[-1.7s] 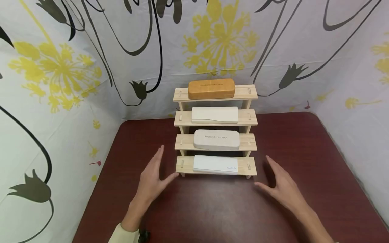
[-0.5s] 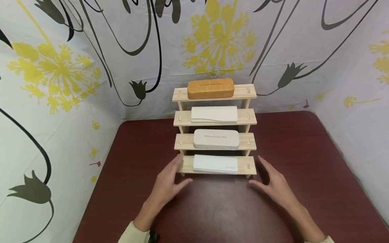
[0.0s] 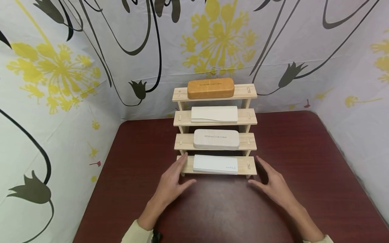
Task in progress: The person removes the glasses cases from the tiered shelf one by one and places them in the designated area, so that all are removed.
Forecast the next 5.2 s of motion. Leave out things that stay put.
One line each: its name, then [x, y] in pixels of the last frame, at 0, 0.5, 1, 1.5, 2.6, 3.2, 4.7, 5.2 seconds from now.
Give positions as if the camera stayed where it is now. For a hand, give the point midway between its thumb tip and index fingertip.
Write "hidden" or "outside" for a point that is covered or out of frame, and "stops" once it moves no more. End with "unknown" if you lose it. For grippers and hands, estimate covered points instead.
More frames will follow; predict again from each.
left hand: [195, 168] [198, 168] [200, 168] [202, 166] [204, 162] stops

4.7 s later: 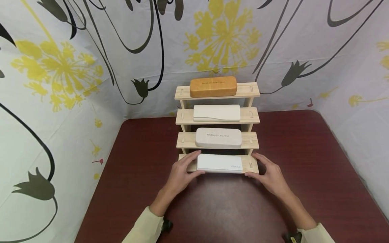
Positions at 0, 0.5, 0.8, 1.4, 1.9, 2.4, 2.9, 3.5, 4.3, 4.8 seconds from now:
white angular glasses case: [220, 163] [220, 163] [221, 164] [221, 164] [218, 161] [211, 156] [202, 151] [186, 146] [165, 138] [157, 134]
left hand: [206, 162] [206, 161] [205, 162] [206, 164] [202, 161] [194, 156] [184, 153] [167, 150] [148, 144] [140, 140]

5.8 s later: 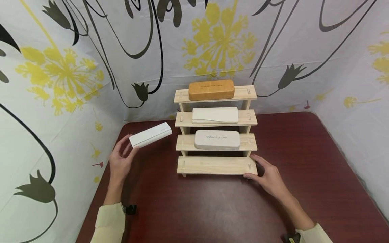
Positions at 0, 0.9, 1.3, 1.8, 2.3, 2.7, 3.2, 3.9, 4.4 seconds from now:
left hand: [137, 141] [144, 140] [145, 139] [145, 140] [145, 139] stops

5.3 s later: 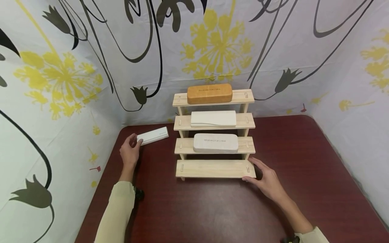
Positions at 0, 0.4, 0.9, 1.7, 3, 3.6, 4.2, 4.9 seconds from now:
left hand: [142, 137] [146, 133] [152, 130] [163, 131] [180, 138] [187, 141] [196, 144] [198, 145]
right hand: [250, 168] [250, 168] [250, 168] [249, 166] [253, 158] [251, 153] [249, 149] [248, 146]

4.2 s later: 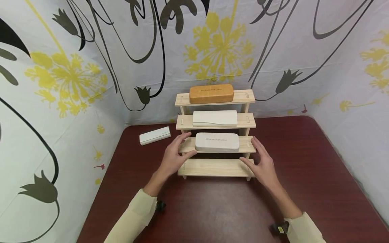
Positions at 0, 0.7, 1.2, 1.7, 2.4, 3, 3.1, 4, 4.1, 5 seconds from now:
left hand: [197, 143] [200, 144] [201, 143] [202, 143] [203, 141] stops

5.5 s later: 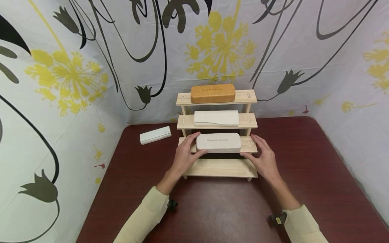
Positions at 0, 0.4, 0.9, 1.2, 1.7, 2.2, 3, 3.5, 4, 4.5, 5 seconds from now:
off-white rounded glasses case: [219, 143] [219, 143] [218, 143] [217, 142] [215, 142] [212, 142] [202, 141] [194, 143] [187, 144] [179, 145] [174, 145]
left hand: [207, 142] [207, 142] [206, 142] [205, 142] [203, 142] [199, 142] [190, 142] [182, 144] [175, 146] [167, 147] [162, 149]

